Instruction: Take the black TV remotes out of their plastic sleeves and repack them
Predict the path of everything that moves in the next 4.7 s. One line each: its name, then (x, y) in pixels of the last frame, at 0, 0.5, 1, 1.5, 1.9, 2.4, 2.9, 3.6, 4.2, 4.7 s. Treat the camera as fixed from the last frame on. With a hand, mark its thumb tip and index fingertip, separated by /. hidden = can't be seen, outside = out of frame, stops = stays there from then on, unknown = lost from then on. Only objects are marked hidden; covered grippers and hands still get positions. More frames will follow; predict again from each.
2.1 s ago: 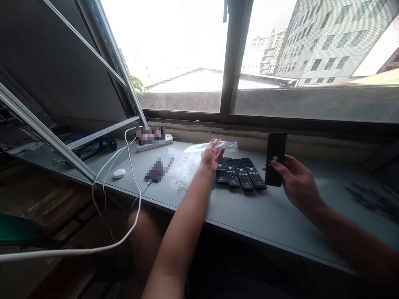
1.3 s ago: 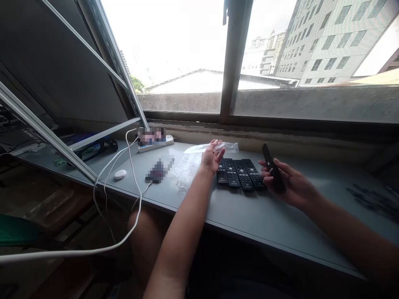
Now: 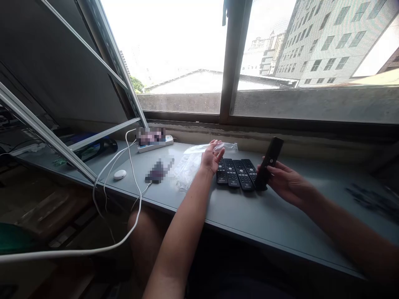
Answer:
black TV remote: (269, 163) (272, 169) (271, 164) (263, 168) (261, 169) (256, 170) (256, 171) (257, 170) (250, 163) (247, 160)
clear plastic sleeve: (212, 148) (212, 148) (212, 147) (211, 147) (215, 147) (226, 146) (224, 144) (231, 149) (226, 144) (231, 148)
left hand: (216, 142)/(215, 141) (217, 142)/(215, 140) (217, 142)/(216, 139) (214, 141)/(214, 138) (219, 141)/(220, 136) (238, 146)/(240, 142) (234, 145)/(237, 139) (246, 153)/(244, 143) (236, 145)/(235, 140) (241, 148)/(241, 144)
right hand: (266, 167)/(266, 161) (264, 170)/(267, 164) (270, 163)/(266, 162) (263, 169)/(261, 161) (260, 170)/(258, 164) (258, 172)/(256, 161) (258, 173)/(255, 162) (259, 172)/(258, 161) (260, 169)/(254, 170) (260, 169)/(254, 170)

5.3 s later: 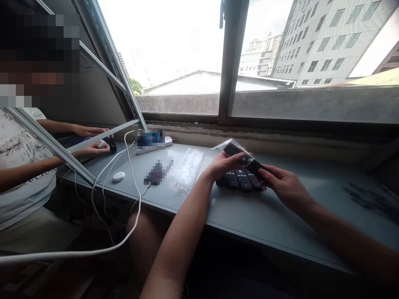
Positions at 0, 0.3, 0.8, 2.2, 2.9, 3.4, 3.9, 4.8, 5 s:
black TV remote: (244, 159) (245, 160) (247, 161) (239, 158) (233, 153) (232, 151) (232, 148) (230, 147) (229, 146)
clear plastic sleeve: (234, 149) (232, 146) (232, 146) (230, 149) (225, 146) (227, 146) (232, 149) stops
left hand: (245, 154)/(247, 152) (244, 153)/(244, 154) (242, 151)/(240, 151) (230, 145)/(229, 144) (229, 144)/(227, 145) (233, 146)/(230, 146) (242, 152)/(239, 152) (246, 157)/(245, 157) (246, 158)/(245, 157)

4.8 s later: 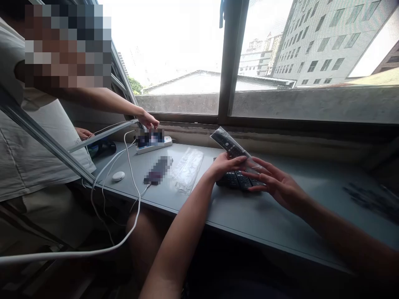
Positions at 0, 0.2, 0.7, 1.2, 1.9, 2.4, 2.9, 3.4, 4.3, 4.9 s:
black TV remote: (230, 146) (229, 145) (229, 145) (229, 145) (228, 144) (217, 142) (221, 145) (223, 145) (225, 145) (227, 147)
clear plastic sleeve: (234, 149) (233, 149) (233, 149) (232, 148) (231, 148) (223, 146) (227, 149) (228, 150) (230, 149) (232, 151)
left hand: (247, 157)/(245, 157) (246, 158)/(245, 157) (248, 160)/(248, 159) (250, 161)/(250, 161) (251, 162)/(251, 162) (239, 154)/(238, 155) (239, 156)/(238, 157) (241, 157)/(240, 159) (246, 159)/(246, 158) (248, 156)/(246, 158)

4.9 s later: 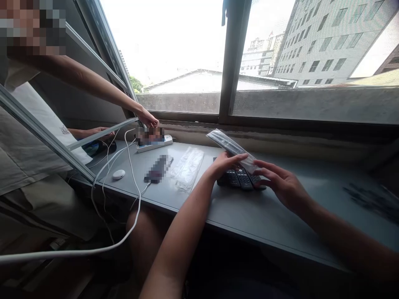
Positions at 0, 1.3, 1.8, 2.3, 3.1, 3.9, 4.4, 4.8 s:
black TV remote: (228, 146) (239, 155) (240, 155) (241, 155) (242, 156) (244, 156) (240, 153) (240, 154)
clear plastic sleeve: (233, 150) (240, 156) (241, 157) (242, 157) (243, 158) (246, 158) (243, 157) (242, 157)
left hand: (249, 155)/(247, 157) (250, 156)/(250, 159) (242, 149)/(242, 155) (240, 147)/(239, 152) (237, 146)/(237, 151) (239, 147)/(238, 150) (236, 146)/(235, 149) (240, 148)/(238, 152)
right hand: (261, 168)/(253, 163) (260, 170)/(255, 176) (261, 167)/(257, 175) (261, 168)/(253, 171) (264, 167)/(257, 171) (264, 168)/(260, 174) (261, 168)/(253, 169) (259, 170)/(252, 171)

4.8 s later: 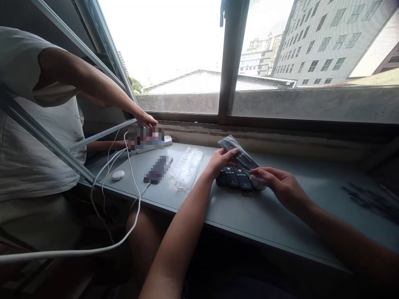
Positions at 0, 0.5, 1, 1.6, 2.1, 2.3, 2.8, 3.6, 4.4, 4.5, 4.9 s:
black TV remote: (239, 154) (236, 154) (215, 166) (212, 169) stops
clear plastic sleeve: (241, 158) (238, 158) (216, 169) (211, 174) stops
left hand: (239, 149)/(237, 152) (237, 147)/(235, 150) (215, 151)/(208, 146) (213, 158)/(210, 154) (210, 154)/(209, 155) (208, 156)/(205, 157) (207, 156)/(201, 156) (203, 159)/(201, 160) (197, 158)/(200, 157) stops
right hand: (258, 170)/(251, 172) (254, 177)/(245, 175) (254, 178)/(248, 183) stops

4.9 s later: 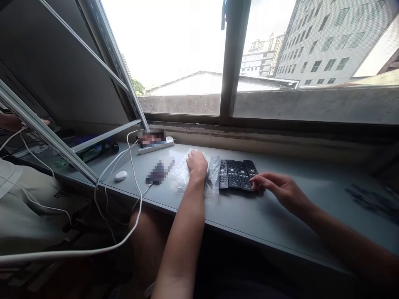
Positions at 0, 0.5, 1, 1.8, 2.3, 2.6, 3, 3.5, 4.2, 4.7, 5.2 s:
clear plastic sleeve: (185, 170) (237, 161) (243, 167) (234, 151) (236, 150) (232, 156) (240, 158) (237, 153) (236, 154) (240, 156) (233, 158)
left hand: (200, 157)/(202, 155) (239, 157)/(242, 157) (246, 164)/(249, 165) (241, 160)/(241, 149) (233, 155)/(233, 152) (235, 158)/(231, 157) (237, 157)/(231, 158) (227, 150)/(225, 149) (223, 148)/(221, 142) (222, 145)/(220, 145) (224, 147)/(230, 147)
right hand: (257, 178)/(251, 184) (257, 175)/(252, 172) (262, 172)/(253, 167) (258, 179)/(248, 173) (259, 175)/(251, 173) (255, 180)/(248, 177) (255, 179)/(249, 167) (262, 173)/(258, 169) (267, 172)/(263, 170) (269, 170)/(263, 166) (263, 175)/(258, 173)

